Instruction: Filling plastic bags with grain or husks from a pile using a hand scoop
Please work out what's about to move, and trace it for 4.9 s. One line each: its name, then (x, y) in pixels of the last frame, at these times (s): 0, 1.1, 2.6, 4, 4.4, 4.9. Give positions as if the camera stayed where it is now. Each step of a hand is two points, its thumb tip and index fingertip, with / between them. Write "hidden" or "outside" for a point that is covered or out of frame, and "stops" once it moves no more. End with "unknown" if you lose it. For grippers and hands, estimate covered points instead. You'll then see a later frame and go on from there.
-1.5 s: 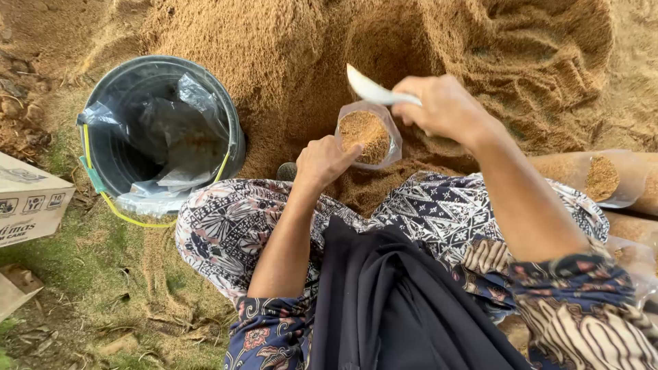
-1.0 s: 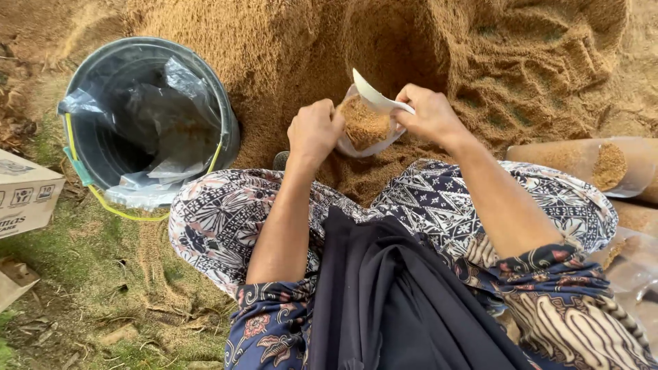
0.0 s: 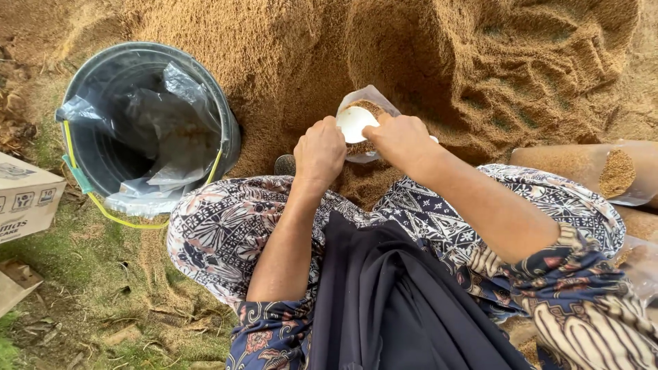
white plastic scoop: (360, 125) (360, 74) (448, 51) (412, 52) (394, 70) (365, 104)
clear plastic bag filled with husks: (367, 121) (366, 126) (370, 124) (351, 132) stops
left hand: (332, 129)/(332, 136) (343, 144)/(336, 149) (343, 112)/(349, 112) (304, 139)/(332, 112) (316, 133)/(334, 120) (318, 128)/(328, 110)
right hand: (377, 136)/(375, 129) (372, 103)/(367, 54) (475, 74)/(461, 23) (411, 70)/(418, 54) (403, 91)/(400, 63) (401, 126)/(382, 94)

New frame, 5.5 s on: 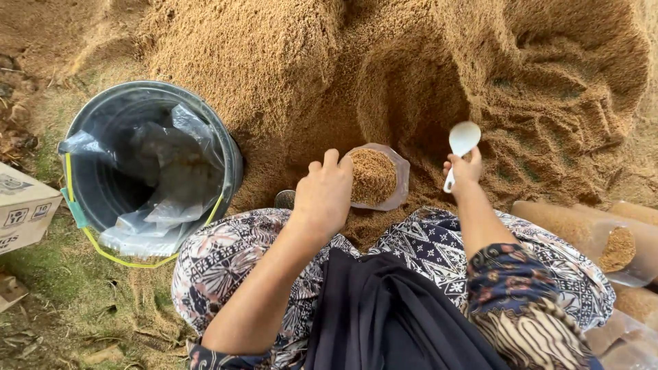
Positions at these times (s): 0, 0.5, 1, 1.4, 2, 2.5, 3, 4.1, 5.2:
white plastic scoop: (462, 145) (404, 124) (417, 111) (387, 157) (374, 176) (364, 179) (365, 165) (368, 129) (389, 149)
clear plastic bag filled with husks: (375, 177) (381, 175) (375, 172) (374, 176) (373, 166) (376, 161) (371, 169) (371, 166) (379, 176)
left hand: (332, 191)/(342, 169) (337, 192)/(346, 170) (345, 168)/(338, 157) (339, 157)/(334, 151) (337, 159)/(334, 154) (337, 164)/(337, 164) (338, 170)/(338, 166) (348, 176)/(342, 174) (351, 176)/(341, 176)
right hand: (454, 156)/(476, 144) (399, 122)/(419, 111) (428, 131)/(423, 101) (423, 179)/(406, 144) (406, 181)/(374, 168) (397, 184)/(381, 181) (399, 174)/(377, 172) (386, 146)/(395, 148) (413, 175)/(413, 169)

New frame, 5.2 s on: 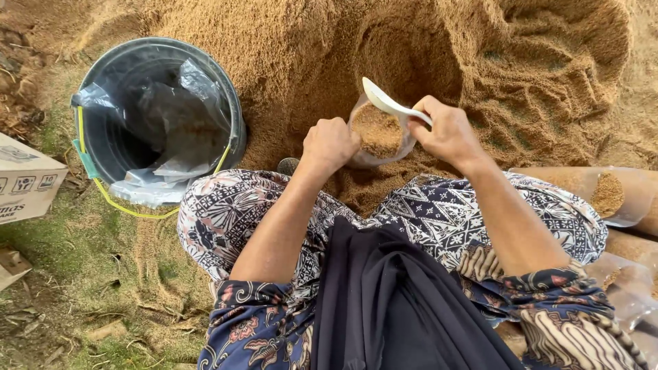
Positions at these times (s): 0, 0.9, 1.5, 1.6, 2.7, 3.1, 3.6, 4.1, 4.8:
white plastic scoop: (387, 101) (386, 142) (392, 112) (387, 123) (396, 88) (408, 97) (429, 71) outside outside
clear plastic bag filled with husks: (378, 133) (380, 122) (379, 132) (380, 134) (378, 130) (366, 131) (359, 112) (513, 63) (655, 157)
left hand: (351, 137)/(341, 141) (351, 145)/(345, 146) (347, 147)/(343, 150) (349, 146)/(344, 150) (353, 138)/(345, 144) (351, 127)/(336, 134) (337, 96)/(330, 108) (537, 34)/(526, 55) outside/(649, 144)
right hand: (410, 124)/(410, 119) (423, 140)/(400, 139) (426, 122)/(411, 129) (418, 131)/(404, 136) (407, 123)/(407, 82) (407, 131)/(424, 87) (426, 113)/(446, 72) (628, 53)/outside outside

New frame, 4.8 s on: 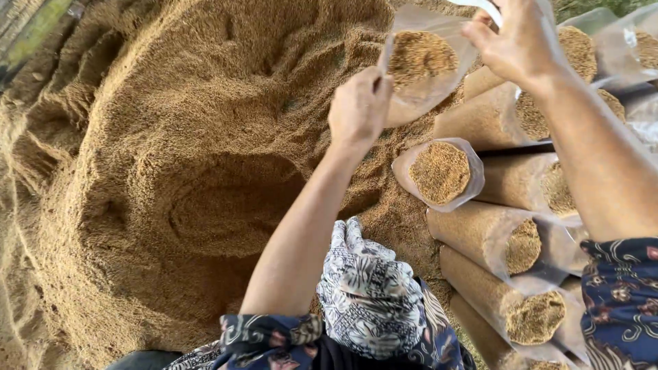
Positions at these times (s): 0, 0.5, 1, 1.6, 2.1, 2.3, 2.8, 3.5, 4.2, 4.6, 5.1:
white plastic scoop: (483, 5) (480, 32) (481, 58) (353, 33) (115, 192) (126, 203) (120, 223) (127, 213) stops
clear plastic bag filled with husks: (423, 65) (455, 93) (459, 104) (386, 109) stops
left hand: (389, 75)/(386, 92) (438, 117)/(436, 131) (455, 124)/(432, 145) (287, 216)/(278, 228) (229, 312)/(225, 298) (209, 326)/(204, 312) (184, 329)/(179, 317) outside outside outside outside
right hand: (472, 26)/(475, 17) (502, 62)/(493, 19) (497, 79)/(495, 39) (396, 56)/(362, 23) (144, 178)/(143, 180) (140, 191)/(148, 189) (127, 213)/(114, 220) (250, 210)/(238, 198) (240, 213)/(232, 198) (241, 212)/(237, 197) (242, 212)/(238, 196)

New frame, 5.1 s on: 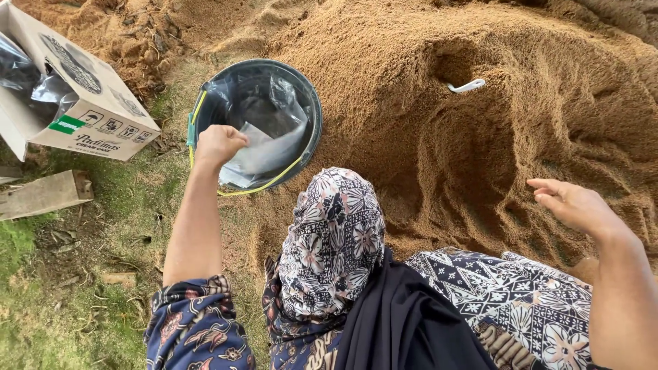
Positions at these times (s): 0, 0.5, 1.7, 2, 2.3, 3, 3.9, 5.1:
empty clear plastic bag: (259, 152) (241, 118) (500, 139) (528, 143) (508, 142) (495, 138) (505, 143) (513, 173)
left hand: (242, 147)/(242, 148) (205, 100)/(201, 99) (406, 114)/(407, 95) (424, 124)/(434, 99) (419, 117)/(424, 115) (411, 88)/(417, 73) (409, 95)/(415, 84) (419, 94)/(430, 84)
right hand: (539, 195)/(534, 184) (540, 194)/(535, 184) (584, 159)/(590, 149) (611, 149)/(622, 141) (609, 147)/(639, 131) (593, 164)/(634, 133) (619, 191)/(657, 130) (533, 208)/(546, 185)

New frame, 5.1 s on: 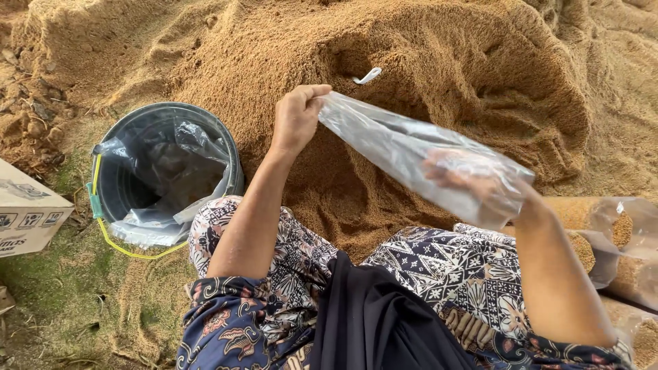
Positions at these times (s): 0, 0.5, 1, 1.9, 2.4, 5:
empty clear plastic bag: (422, 157) (423, 172) (426, 156) (418, 207) (432, 176) (377, 197)
left hand: (320, 102)/(327, 88) (335, 111)/(343, 68) (320, 113)/(332, 60) (361, 106)/(378, 104) (332, 82)/(360, 91) (396, 170)/(393, 156)
right hand: (443, 189)/(444, 168) (386, 130)/(344, 118) (386, 85)/(347, 97) (367, 127)/(357, 120) (351, 125)/(354, 116) (387, 200)/(396, 200)

